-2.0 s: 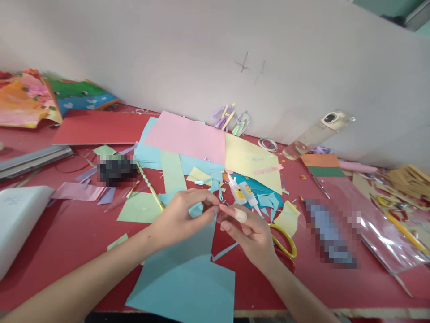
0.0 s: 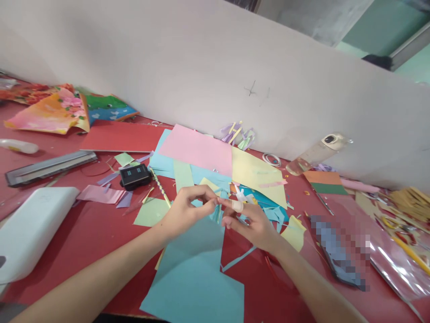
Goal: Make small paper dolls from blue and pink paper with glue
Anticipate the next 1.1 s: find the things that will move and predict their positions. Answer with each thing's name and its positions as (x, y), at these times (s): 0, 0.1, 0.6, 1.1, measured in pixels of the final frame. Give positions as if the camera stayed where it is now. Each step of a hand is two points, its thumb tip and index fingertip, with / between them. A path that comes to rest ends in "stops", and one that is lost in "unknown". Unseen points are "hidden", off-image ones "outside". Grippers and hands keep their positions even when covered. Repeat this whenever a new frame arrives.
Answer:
left hand: (214, 201)/(216, 208) (215, 202)/(215, 208) (215, 203)/(217, 208) (224, 215)/(221, 224)
right hand: (224, 218)/(214, 198) (225, 214)/(214, 197) (225, 193)/(217, 195) (196, 170)/(198, 163)

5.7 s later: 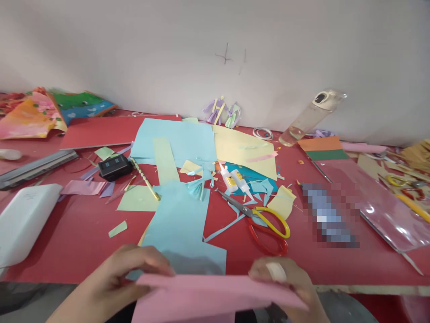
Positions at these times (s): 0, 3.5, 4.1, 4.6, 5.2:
pink paper sheet: (198, 294) (185, 270) (184, 272) (186, 267) (189, 263)
right hand: (262, 282)/(249, 274) (227, 224)/(220, 223) (225, 224)/(222, 232) (220, 222)/(216, 221) (219, 221)/(217, 227)

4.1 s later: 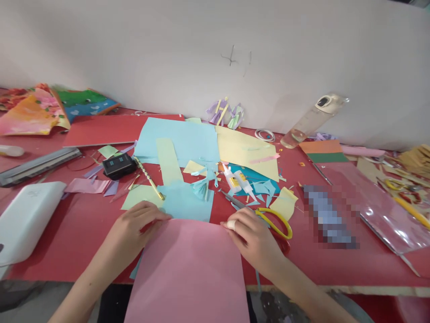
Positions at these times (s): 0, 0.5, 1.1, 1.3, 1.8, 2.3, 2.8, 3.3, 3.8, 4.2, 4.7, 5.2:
pink paper sheet: (189, 272) (191, 267) (194, 263) (197, 262) (198, 260) (198, 258) (198, 260) (199, 262) (198, 262) (199, 266) stops
left hand: (164, 219)/(169, 224) (185, 227)/(193, 224) (177, 224)/(188, 220) (187, 230)/(200, 219) (189, 239)/(204, 225) (188, 241)/(203, 227) (188, 242)/(203, 227) (190, 241)/(204, 227) (192, 239)/(204, 226) (188, 242)/(205, 227) (183, 243)/(203, 229) (177, 242)/(202, 231)
right hand: (229, 224)/(226, 232) (223, 222)/(219, 221) (223, 221)/(221, 227) (225, 223)/(219, 226) (222, 234)/(207, 221) (214, 245)/(205, 225) (219, 246)/(203, 230) (217, 244)/(203, 226) (216, 250)/(204, 228) (216, 254)/(205, 230) (218, 255)/(207, 235) (220, 255)/(211, 231)

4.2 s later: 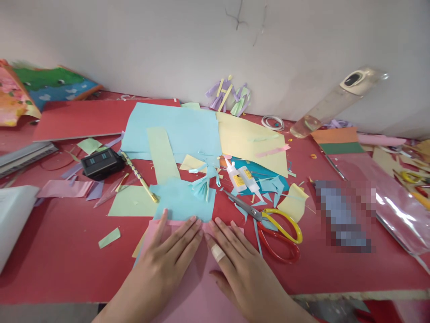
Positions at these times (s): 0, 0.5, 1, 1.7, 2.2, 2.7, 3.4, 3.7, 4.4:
left hand: (185, 252)/(205, 233) (179, 253)/(203, 236) (173, 252)/(201, 238) (167, 257)/(198, 242) (181, 264)/(198, 243) (188, 262)/(211, 240) stops
right hand: (218, 262)/(204, 236) (220, 264)/(207, 241) (222, 263)/(211, 236) (225, 262)/(212, 236) (230, 266)/(217, 246) (229, 264)/(217, 243) (231, 263)/(224, 242) (231, 262)/(223, 237) (234, 260)/(226, 234)

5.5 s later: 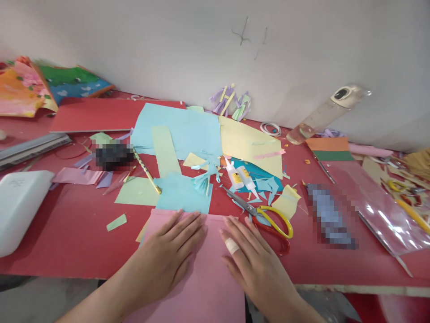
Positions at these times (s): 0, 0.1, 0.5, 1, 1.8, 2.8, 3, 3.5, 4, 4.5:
pink paper sheet: (197, 271) (197, 270) (195, 268) (196, 269) (195, 268) (178, 274) (183, 268) (190, 269) (187, 277) (192, 279)
left hand: (189, 252)/(209, 230) (191, 253)/(208, 230) (191, 252)/(209, 230) (191, 252)/(208, 229) (192, 252)/(207, 227) (161, 251)/(165, 218) (161, 251)/(164, 216) (160, 251)/(164, 217) (165, 227)/(172, 209) (184, 226)/(183, 230)
right hand: (225, 251)/(218, 230) (217, 255)/(209, 230) (209, 255)/(204, 222) (228, 250)/(228, 217) (204, 252)/(202, 220) (171, 257)/(175, 215) (193, 249)/(198, 212) (242, 235)/(235, 212) (233, 229)/(226, 219) (234, 225)/(229, 217)

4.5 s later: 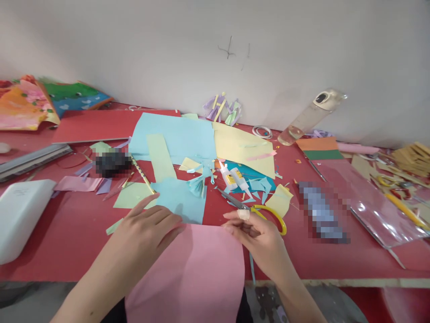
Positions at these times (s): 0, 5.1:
pink paper sheet: (188, 275) (145, 241)
scissors with yellow and red handles: (247, 209) (251, 273)
left hand: (180, 225)/(180, 231) (168, 261)/(166, 275)
right hand: (227, 223)/(223, 216) (260, 314)/(231, 286)

